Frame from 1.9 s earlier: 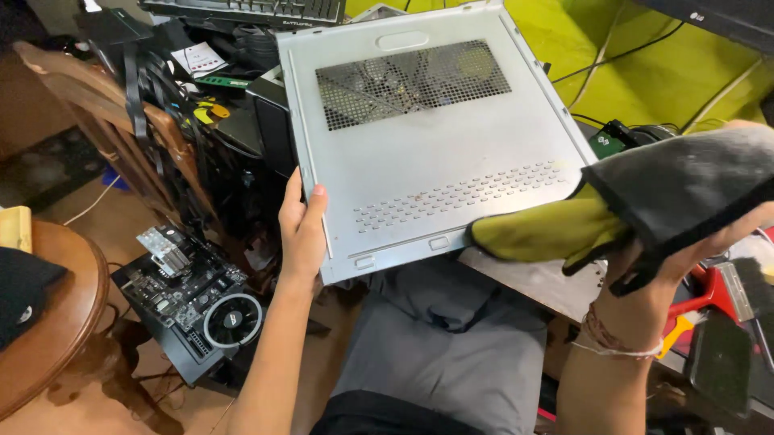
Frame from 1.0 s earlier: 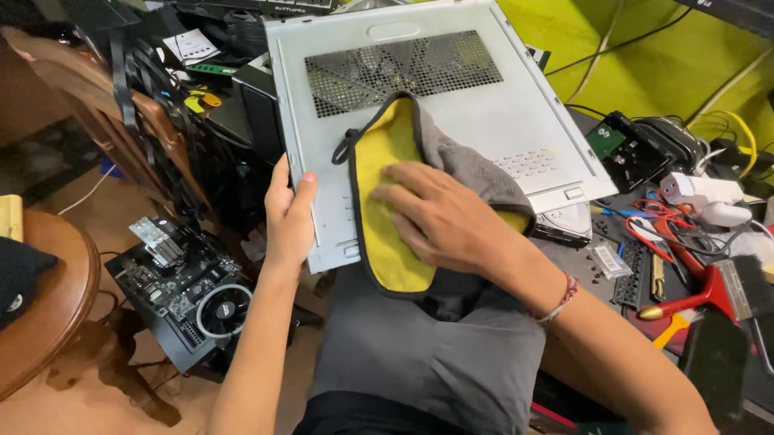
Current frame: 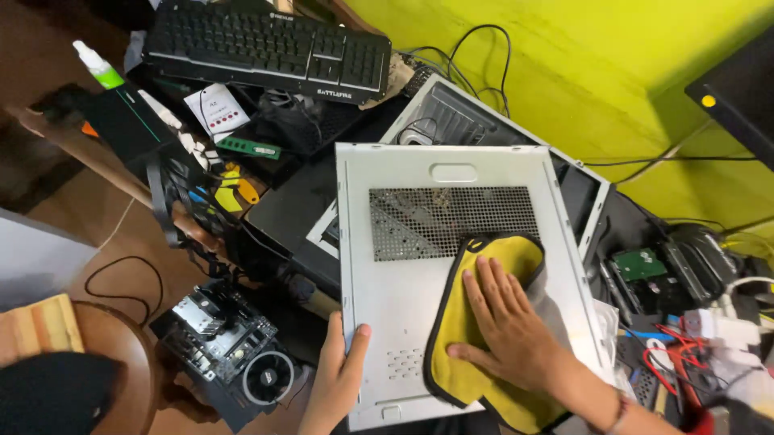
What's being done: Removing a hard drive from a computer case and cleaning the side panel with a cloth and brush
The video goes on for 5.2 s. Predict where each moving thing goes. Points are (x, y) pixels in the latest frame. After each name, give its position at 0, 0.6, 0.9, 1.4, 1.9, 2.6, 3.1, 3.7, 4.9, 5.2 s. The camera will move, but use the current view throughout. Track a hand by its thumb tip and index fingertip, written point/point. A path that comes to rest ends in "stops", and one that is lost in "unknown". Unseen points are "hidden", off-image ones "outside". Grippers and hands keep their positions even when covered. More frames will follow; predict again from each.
grey metal case side panel: (460, 280) (453, 238) (453, 240) (460, 241) (460, 233) (475, 227) (475, 240) (479, 237) (477, 246) (475, 247)
yellow and grey cloth: (496, 329) (509, 297) (460, 286) (418, 264) (380, 188) (420, 188) (425, 181) (466, 185) (557, 197) (526, 203)
left hand: (362, 325)/(366, 310) (362, 291)/(353, 288) (354, 283)/(355, 276) (352, 280)/(365, 284) (343, 267)/(322, 255) (363, 151)/(355, 146) (364, 184)/(362, 171) (385, 168)/(366, 183) stops
right hand: (448, 351)/(468, 273) (459, 299)/(507, 252) (396, 290)/(442, 248) (372, 283)/(360, 247) (333, 170)/(331, 141) (382, 180)/(388, 163) (479, 130)/(481, 123) (444, 157)/(451, 136) (542, 173)/(565, 154) (499, 196)/(510, 168)

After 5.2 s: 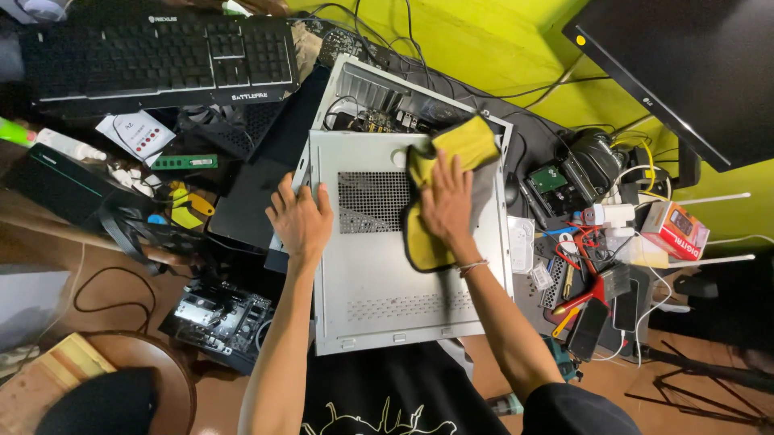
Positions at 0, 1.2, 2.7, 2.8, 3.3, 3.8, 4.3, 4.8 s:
grey metal case side panel: (409, 237) (406, 218) (393, 236) (392, 234) (385, 227) (389, 227) (387, 229) (382, 233)
yellow and grey cloth: (447, 191) (440, 289) (453, 257) (428, 248) (404, 188) (441, 181) (479, 248) (474, 270)
left hand: (320, 186)/(307, 198) (322, 185)/(306, 196) (383, 256)/(361, 223) (383, 255)/(360, 222) (366, 255)/(350, 215) (381, 241)/(350, 215) (378, 243)/(350, 217) (439, 280)/(427, 251)
right hand: (425, 188)/(432, 161) (432, 326)/(429, 298) (449, 226)/(458, 201) (407, 228)/(411, 200) (401, 161)/(393, 135) (474, 169)/(484, 148) (529, 231)/(511, 230) (473, 285)/(483, 259)

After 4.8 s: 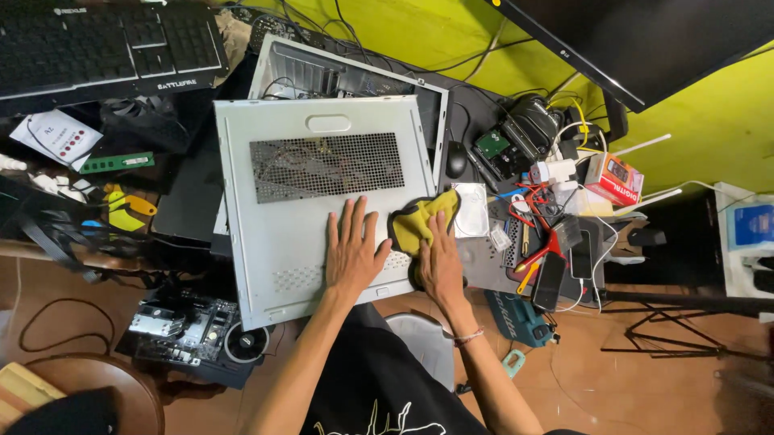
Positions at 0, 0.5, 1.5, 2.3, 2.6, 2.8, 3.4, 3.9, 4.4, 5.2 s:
yellow and grey cloth: (424, 227) (414, 240) (317, 177) (412, 234) (379, 239) (359, 243) (378, 234) (433, 237) (518, 243) (490, 201)
left hand: (391, 242)/(376, 214) (331, 226)/(313, 198) (285, 215)/(241, 192) (385, 268)/(368, 236) (385, 247)/(365, 277) (350, 242)/(343, 284) (354, 236)/(358, 265) (446, 251)/(440, 271) (458, 205)/(465, 222) (476, 185)/(478, 187)
right hand: (425, 242)/(431, 216) (411, 224)/(410, 208) (275, 178)/(256, 158) (462, 216)/(436, 208) (435, 249)/(420, 232) (444, 252)/(433, 233) (437, 248)/(425, 243) (474, 252)/(436, 242) (516, 249)/(530, 255) (439, 209)/(436, 213)

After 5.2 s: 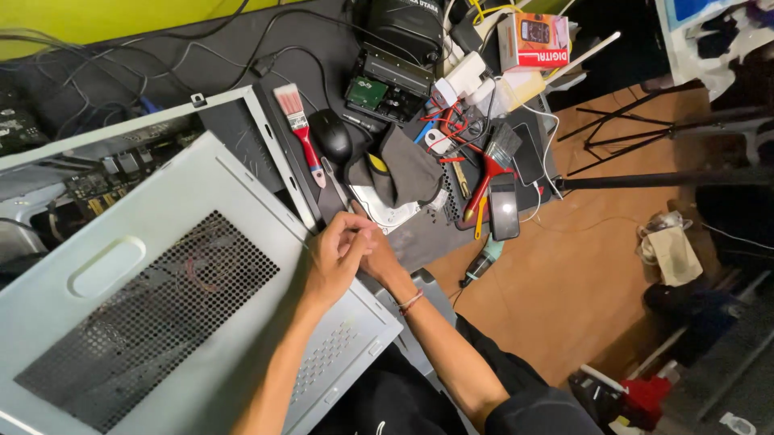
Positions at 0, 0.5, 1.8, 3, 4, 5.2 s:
grey metal case side panel: (193, 332) (193, 332) (238, 383) (286, 394) (283, 388) (275, 393)
white toothbrush: (340, 193) (344, 196) (378, 269) outside (194, 433) outside
left hand: (367, 234)/(371, 230) (362, 234)/(370, 231) outside outside outside outside
right hand: (345, 238)/(345, 238) (349, 234)/(354, 229) (378, 322)/(388, 333) outside outside outside

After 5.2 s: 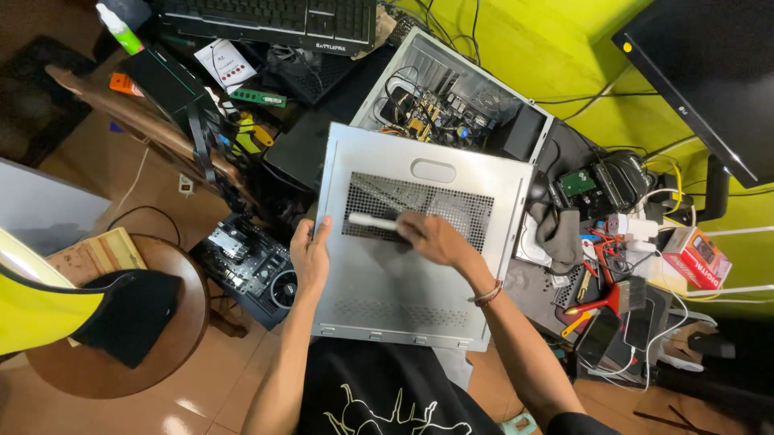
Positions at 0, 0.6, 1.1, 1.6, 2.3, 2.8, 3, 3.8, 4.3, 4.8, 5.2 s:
white toothbrush: (380, 224) (364, 239) (434, 200) (410, 218) (469, 210) (449, 220) (449, 218) (480, 227) (485, 228) (461, 265) (471, 263)
left hand: (326, 219)/(318, 241) (323, 217)/(317, 238) (322, 218)/(317, 239) (323, 215)/(318, 234) (324, 209)/(320, 229) (377, 211)/(334, 182) (398, 234)/(376, 172) (409, 241)/(393, 177) stops
right hand: (403, 232)/(399, 231) (384, 249)/(382, 247) (440, 217)/(437, 224) (420, 240)/(423, 251) (473, 226)/(473, 246) (450, 236)/(454, 255) (448, 235)/(453, 254) (481, 256)/(483, 257) (479, 251)/(485, 264) (460, 299)/(467, 294) (467, 284)/(471, 307)

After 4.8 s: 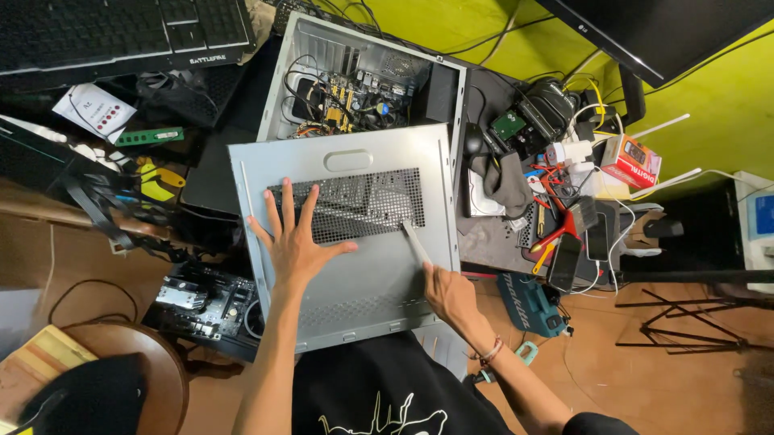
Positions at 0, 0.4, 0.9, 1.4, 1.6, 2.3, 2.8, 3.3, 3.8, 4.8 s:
white toothbrush: (417, 247) (426, 242) (423, 234) (392, 233) (421, 201) (387, 225) (361, 260) (428, 181) (446, 184) (360, 241)
left hand: (357, 245)/(315, 187) (355, 245)/(315, 187) (354, 245)/(312, 187) (349, 244)/(310, 186) (350, 245)/(308, 186) (324, 258)/(289, 196) (325, 262)/(285, 195) (327, 249)/(268, 200) stops
right hand: (426, 280)/(432, 272) (427, 264)/(439, 284) (425, 257)/(438, 279) (403, 247)/(415, 265) (428, 222)/(436, 248) (402, 234)/(422, 257) (377, 269)/(400, 288) (432, 199)/(437, 225) (449, 205)/(459, 228) (382, 247)/(401, 255)

